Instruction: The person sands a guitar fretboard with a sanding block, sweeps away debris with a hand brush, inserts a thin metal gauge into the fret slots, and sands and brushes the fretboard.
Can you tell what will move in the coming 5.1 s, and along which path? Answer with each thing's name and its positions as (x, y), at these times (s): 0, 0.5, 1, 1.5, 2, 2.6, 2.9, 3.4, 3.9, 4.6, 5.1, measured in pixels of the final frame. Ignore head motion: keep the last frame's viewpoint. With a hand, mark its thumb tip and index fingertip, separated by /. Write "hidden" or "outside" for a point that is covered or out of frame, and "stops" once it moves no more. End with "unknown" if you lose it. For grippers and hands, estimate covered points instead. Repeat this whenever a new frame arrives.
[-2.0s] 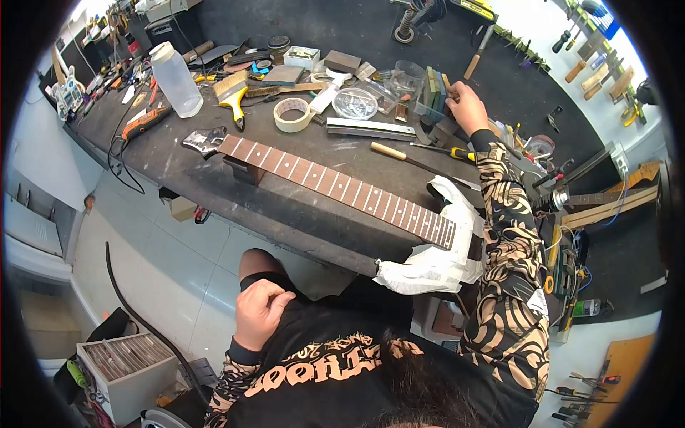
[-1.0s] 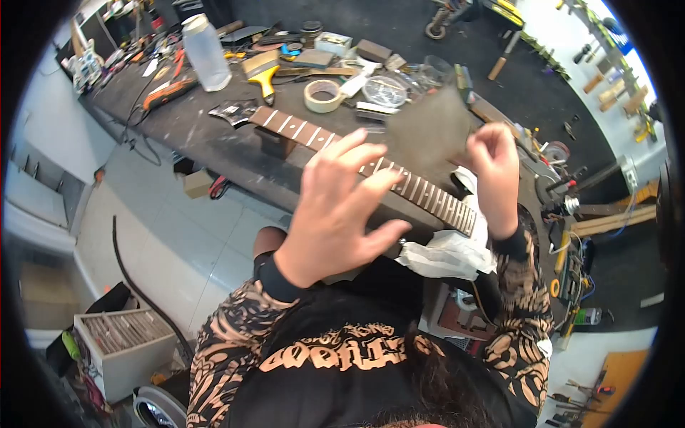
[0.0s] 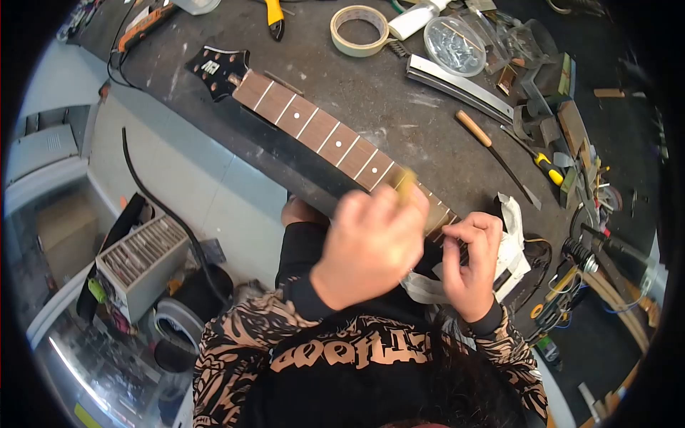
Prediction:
olive-yellow sanding sponge: (420, 200) (401, 176) (396, 171) (393, 173) (376, 162) (355, 147) (336, 138) (284, 98) (248, 77) (249, 80) (428, 203)
left hand: (409, 234)/(417, 206) (397, 209)/(408, 177) (406, 215)/(413, 183) (386, 213)/(404, 176) (382, 206)/(398, 173) (350, 189)/(370, 151) (324, 173)/(340, 138) (286, 131)/(285, 95) (250, 112)/(256, 75) (255, 116)/(256, 72) (422, 231)/(434, 198)
right hand: (450, 241)/(449, 229) (458, 259)/(457, 243) (447, 261)/(446, 243) (444, 263)/(444, 242) (443, 262)/(443, 238) (439, 256)/(438, 233) (434, 253)/(434, 232) (433, 252)/(435, 230) (433, 253)/(435, 231) (434, 257)/(437, 234) (462, 287)/(468, 267)

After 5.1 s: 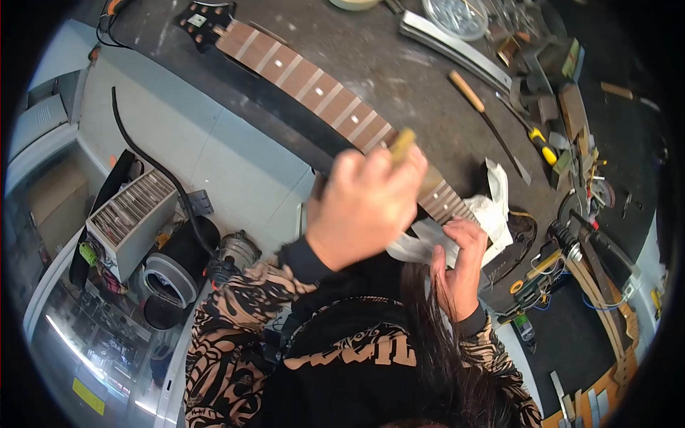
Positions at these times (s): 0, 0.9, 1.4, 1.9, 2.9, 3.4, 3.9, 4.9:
olive-yellow sanding sponge: (409, 157) (402, 148) (403, 151) (436, 185) (447, 198) (429, 172) (446, 188) (466, 213)
left hand: (402, 186)/(416, 153) (398, 177)/(416, 153) (395, 179)/(412, 155) (429, 209)/(446, 188) (438, 223)/(458, 205) (420, 198)/(442, 177) (436, 212)/(453, 194) (453, 239)/(478, 223)
right hand: (441, 248)/(447, 228) (466, 281)/(475, 267) (463, 282)/(473, 268) (461, 285)/(472, 271) (460, 287)/(472, 274) (464, 288)/(476, 274) stops

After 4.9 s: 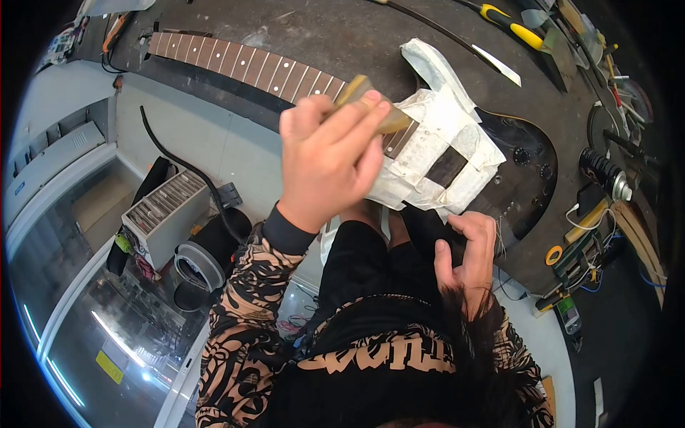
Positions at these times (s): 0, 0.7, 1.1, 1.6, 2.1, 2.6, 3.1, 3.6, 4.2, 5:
olive-yellow sanding sponge: (372, 105) (378, 109) (353, 102) (292, 77) (401, 131) (289, 68) (408, 134) (410, 130) (312, 81) (274, 62)
left hand: (374, 149)/(397, 114) (372, 146)/(393, 110) (362, 142)/(365, 111) (299, 105)/(299, 79) (387, 161)/(402, 136) (307, 103)/(307, 76) (402, 167)/(419, 137) (410, 171)/(425, 142) (324, 119)/(332, 89) (282, 96)/(280, 75)
right hand: (443, 245)/(453, 217) (444, 244)/(454, 216) (437, 242)/(445, 214) (427, 242)/(432, 215) (423, 240)/(425, 211) (421, 237)/(422, 207) (421, 241)/(424, 211) (429, 243)/(433, 215) (426, 241)/(429, 211) (382, 204)/(373, 172)

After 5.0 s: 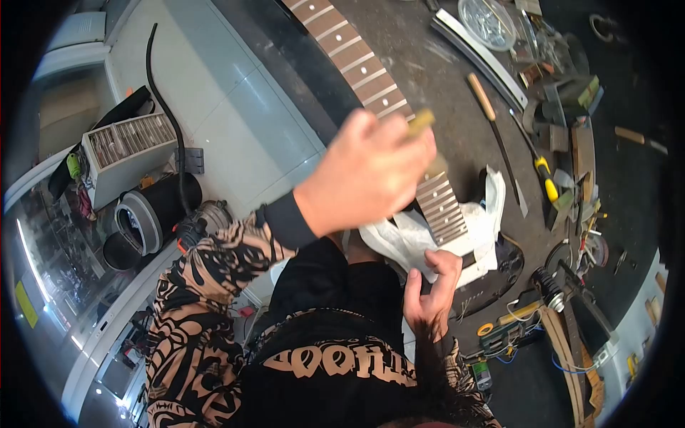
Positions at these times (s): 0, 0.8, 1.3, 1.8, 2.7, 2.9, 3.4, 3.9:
olive-yellow sanding sponge: (425, 137) outside outside outside outside (327, 45) (332, 40) (455, 233)
left hand: (413, 171)/(423, 154) (309, 24)/(318, 3) (290, 7)/outside (278, 25)/outside (259, 26)/outside (308, 74)/(334, 38) (333, 69)/(341, 44) (438, 259)/(470, 249)
right hand: (415, 274)/(428, 254) (382, 173)/(392, 137) (373, 154)/(379, 116) (368, 153)/(375, 113) (372, 153)/(376, 117) (377, 162)/(385, 125) (435, 257)/(449, 236) (445, 303)/(460, 291)

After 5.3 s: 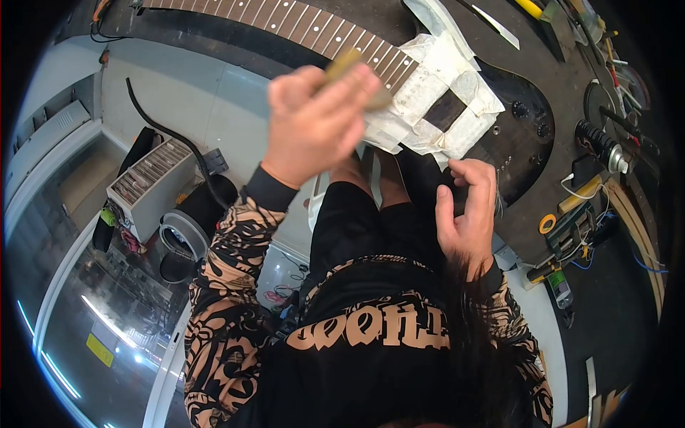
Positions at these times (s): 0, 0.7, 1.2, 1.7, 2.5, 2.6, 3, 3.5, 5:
olive-yellow sanding sponge: (359, 77) (375, 91) (350, 70) (374, 41) (350, 34) (383, 60) (275, 28) (302, 42) (373, 86)
left hand: (350, 114)/(374, 82) (363, 123)/(390, 99) (347, 109)/(366, 77) (377, 77)/(388, 46) (356, 71)/(362, 45) (378, 95)/(392, 72) (277, 57)/(283, 28) (301, 73)/(312, 42) (367, 123)/(388, 88)
right hand: (445, 189)/(452, 161) (442, 185)/(448, 157) (442, 181)/(448, 152) (450, 183)/(456, 152) (445, 183)/(452, 152) (443, 182)/(448, 149) (436, 175)/(439, 141) (428, 165)/(431, 127) (444, 176)/(454, 142)

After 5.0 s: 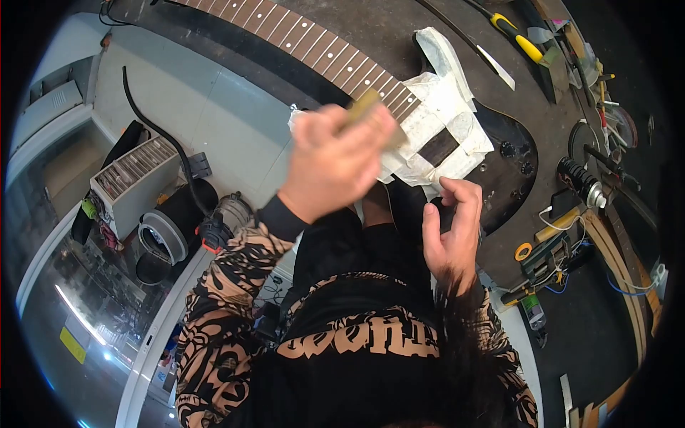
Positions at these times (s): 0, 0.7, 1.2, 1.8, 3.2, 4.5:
olive-yellow sanding sponge: (376, 118) (382, 127) (395, 117) (351, 66) (350, 94) (313, 47)
left hand: (365, 152)/(390, 123) (370, 160)/(400, 135) (385, 148)/(409, 126) (353, 109)/(375, 80) (355, 141)/(378, 117) (309, 83)/(323, 52)
right hand: (432, 208)/(445, 178) (429, 201)/(440, 173) (427, 193)/(435, 160) (425, 191)/(433, 158) (415, 179)/(421, 144) (418, 175)/(425, 140)

